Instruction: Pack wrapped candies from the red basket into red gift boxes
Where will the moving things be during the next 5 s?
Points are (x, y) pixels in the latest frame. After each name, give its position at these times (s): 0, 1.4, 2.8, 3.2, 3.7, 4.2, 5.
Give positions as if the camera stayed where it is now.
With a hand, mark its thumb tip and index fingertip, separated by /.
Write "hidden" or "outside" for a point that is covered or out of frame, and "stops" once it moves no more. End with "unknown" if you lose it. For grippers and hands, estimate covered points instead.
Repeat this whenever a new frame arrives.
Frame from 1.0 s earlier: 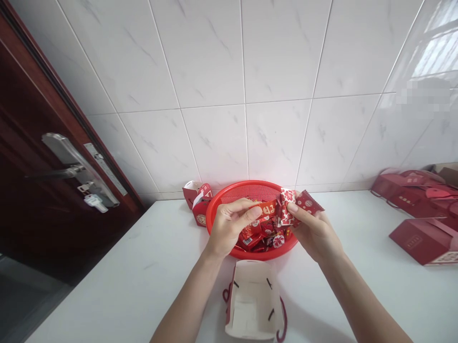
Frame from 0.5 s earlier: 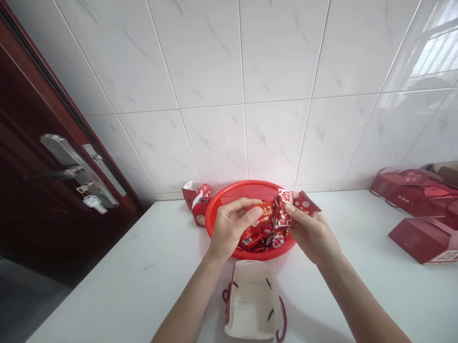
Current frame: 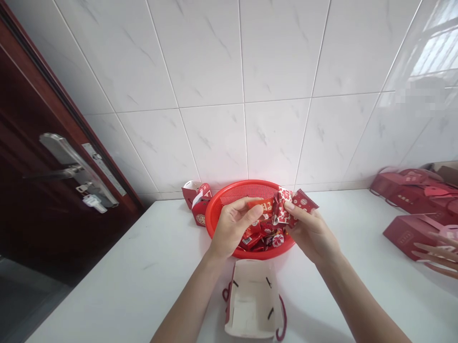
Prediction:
orange-red candy packet: (262, 208) (246, 216) (223, 239) (223, 238) (223, 239) (223, 240) (226, 243)
bunch of red and white patterned candies: (291, 207) (277, 217) (262, 271) (264, 267) (255, 263) (254, 277) (250, 305)
left hand: (263, 206)/(267, 201) (261, 220)/(258, 213) (238, 244)/(240, 242) (238, 242)/(239, 242) (237, 244)/(239, 242) (236, 246)/(239, 245) (239, 249)/(241, 249)
right hand: (283, 201)/(278, 202) (270, 214)/(269, 206) (261, 271)/(250, 274) (252, 284)/(259, 270) (249, 274)/(249, 269) (258, 282)/(249, 281) (258, 264)/(257, 270)

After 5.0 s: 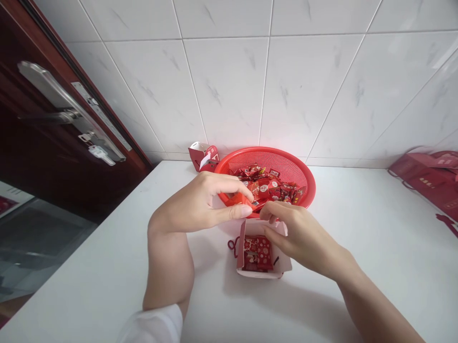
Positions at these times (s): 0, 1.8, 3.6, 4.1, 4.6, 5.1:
orange-red candy packet: (240, 200) (249, 250) hidden hidden hidden hidden
left hand: (251, 208)/(252, 208) (240, 226)/(243, 239) (246, 248)/(261, 253) (244, 248)/(255, 241) (244, 248)/(250, 246) (249, 246)/(249, 244)
right hand: (266, 224)/(264, 229) (268, 238)/(260, 252) (267, 262)/(262, 247) (266, 262)/(258, 241) (267, 261)/(260, 243) (269, 258)/(261, 234)

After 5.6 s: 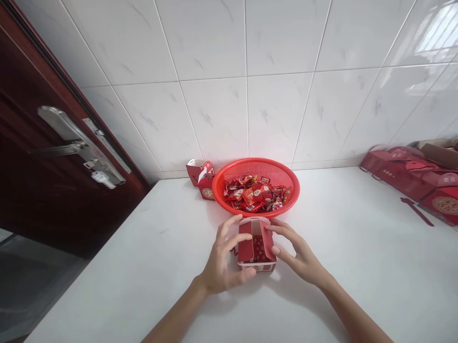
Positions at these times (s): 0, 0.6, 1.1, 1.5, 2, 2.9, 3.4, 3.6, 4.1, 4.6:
red gift box with cord handles: (256, 246) (255, 249) (256, 249) (256, 248) (256, 250) (255, 249) (255, 250) (253, 250) (255, 253) (260, 256)
left hand: (256, 267)/(252, 239) (252, 255)/(253, 242) (248, 247)/(247, 246) (248, 243)/(250, 238) (249, 241)/(249, 239) (236, 241)/(238, 231) (208, 228)/(210, 225) (212, 234)/(211, 225) (242, 247)/(241, 225) (248, 250)/(249, 228)
right hand: (271, 246)/(263, 228) (268, 248)/(261, 233) (273, 243)/(269, 233) (274, 234)/(270, 234) (278, 238)/(272, 224) (266, 249)/(263, 247) (268, 250)/(264, 248) (267, 250)/(263, 247) (266, 251)/(262, 237) (261, 242)/(255, 238)

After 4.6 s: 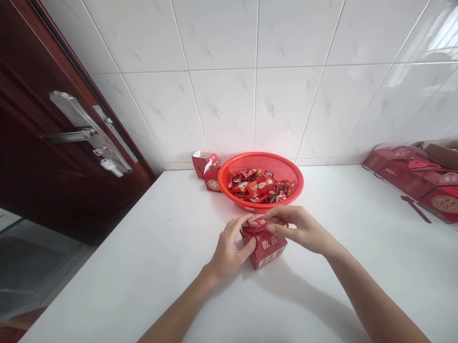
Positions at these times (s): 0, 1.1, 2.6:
red gift box with cord handles: (265, 242) (270, 244) (266, 275)
left hand: (253, 237)/(254, 217) (242, 233)/(247, 224) (267, 268)/(268, 250)
right hand: (267, 228)/(261, 225) (272, 231)/(258, 213) (276, 256)/(246, 255)

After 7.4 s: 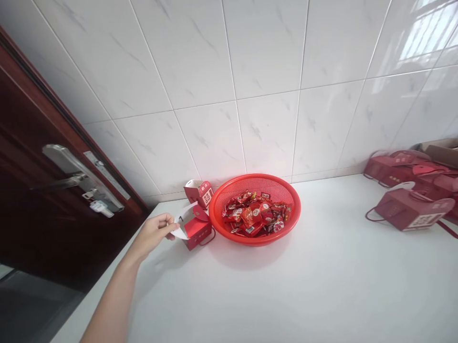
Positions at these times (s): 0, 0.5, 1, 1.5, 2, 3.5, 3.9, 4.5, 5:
red gift box with cord handles: (195, 226) (219, 293) (235, 306) (228, 304) (235, 298) (239, 282) stops
left hand: (185, 225)/(170, 230) (205, 283)/(217, 266) (216, 291)/(229, 265) (218, 286)/(222, 258) (217, 292)/(222, 258) (259, 194)/(262, 194) (271, 202)/(270, 196) (265, 201)/(261, 199) (260, 194)/(253, 195)

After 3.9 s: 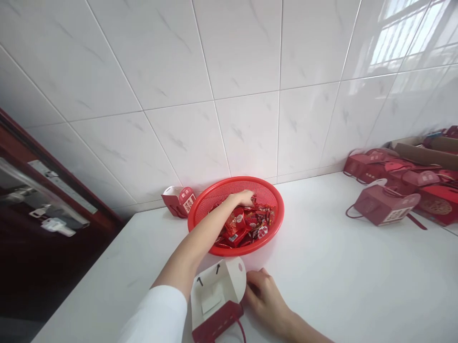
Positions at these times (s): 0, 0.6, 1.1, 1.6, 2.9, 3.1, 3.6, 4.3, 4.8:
red gift box with cord handles: (217, 299) (218, 299) (219, 299) (219, 299) (209, 317) stops
red and gold snack packet: hidden hidden (225, 216) (222, 223) (264, 267) (262, 268) stops
left hand: (256, 206)/(256, 199) (251, 205)/(246, 203) (243, 199)/(237, 200) (233, 201)/(230, 203) (225, 197)/(230, 194) (220, 194)/(221, 194) (230, 200)/(229, 198) (213, 195)/(214, 200) (226, 196)/(223, 195)
right hand: (246, 283)/(245, 300) (245, 285)/(246, 300) (243, 285)/(246, 300) (243, 283)/(243, 301) (268, 257)/(261, 252) (265, 256)/(256, 254) (264, 256)/(256, 257) stops

